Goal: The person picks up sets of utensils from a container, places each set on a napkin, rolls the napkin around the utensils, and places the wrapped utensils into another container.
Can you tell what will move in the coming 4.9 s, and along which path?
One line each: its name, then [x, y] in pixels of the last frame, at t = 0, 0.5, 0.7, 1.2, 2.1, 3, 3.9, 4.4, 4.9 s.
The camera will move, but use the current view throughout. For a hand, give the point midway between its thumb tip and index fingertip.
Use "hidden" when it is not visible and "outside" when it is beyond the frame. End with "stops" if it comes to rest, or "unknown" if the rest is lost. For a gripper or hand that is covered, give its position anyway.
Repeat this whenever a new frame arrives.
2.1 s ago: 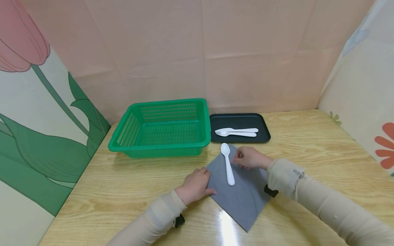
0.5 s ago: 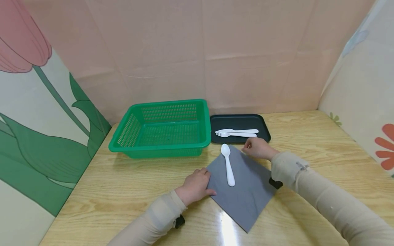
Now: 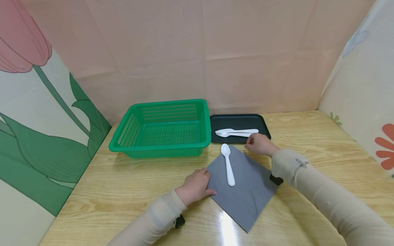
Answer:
right hand: [255, 146] [256, 142] [257, 141] [258, 138] [258, 135] [257, 136] [256, 136] [257, 135] [258, 133]

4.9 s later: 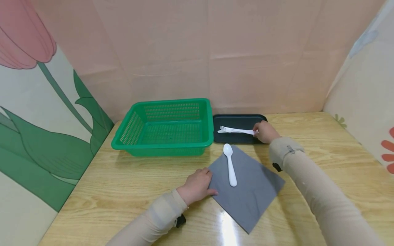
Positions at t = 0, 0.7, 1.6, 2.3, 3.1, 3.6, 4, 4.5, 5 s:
right hand: [261, 134] [261, 132] [261, 132] [262, 134] [264, 136] [264, 138] [263, 140] [265, 142] [265, 143]

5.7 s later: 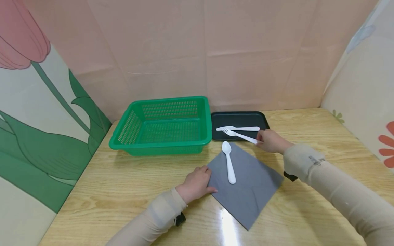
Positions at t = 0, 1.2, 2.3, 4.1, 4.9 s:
white plastic fork: [243, 137] [240, 141] [240, 143] [241, 151] [241, 156]
right hand: [265, 144] [262, 150] [261, 155] [258, 166] [255, 171]

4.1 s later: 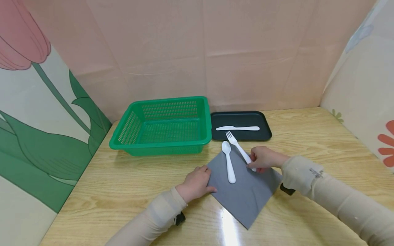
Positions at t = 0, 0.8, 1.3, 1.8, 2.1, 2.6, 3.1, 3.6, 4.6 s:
white plastic fork: [241, 150] [240, 156] [241, 158] [241, 160] [240, 160] [238, 160] stops
right hand: [257, 166] [255, 171] [255, 173] [254, 175] [252, 176] [250, 172] stops

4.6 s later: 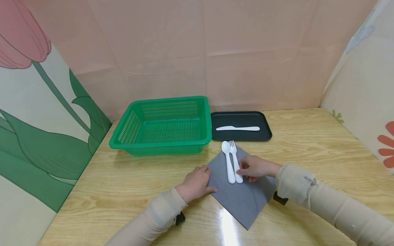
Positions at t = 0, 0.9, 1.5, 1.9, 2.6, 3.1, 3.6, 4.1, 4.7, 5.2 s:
right hand: [247, 173] [248, 165] [251, 158] [253, 154] [258, 146] [260, 137] [258, 132] stops

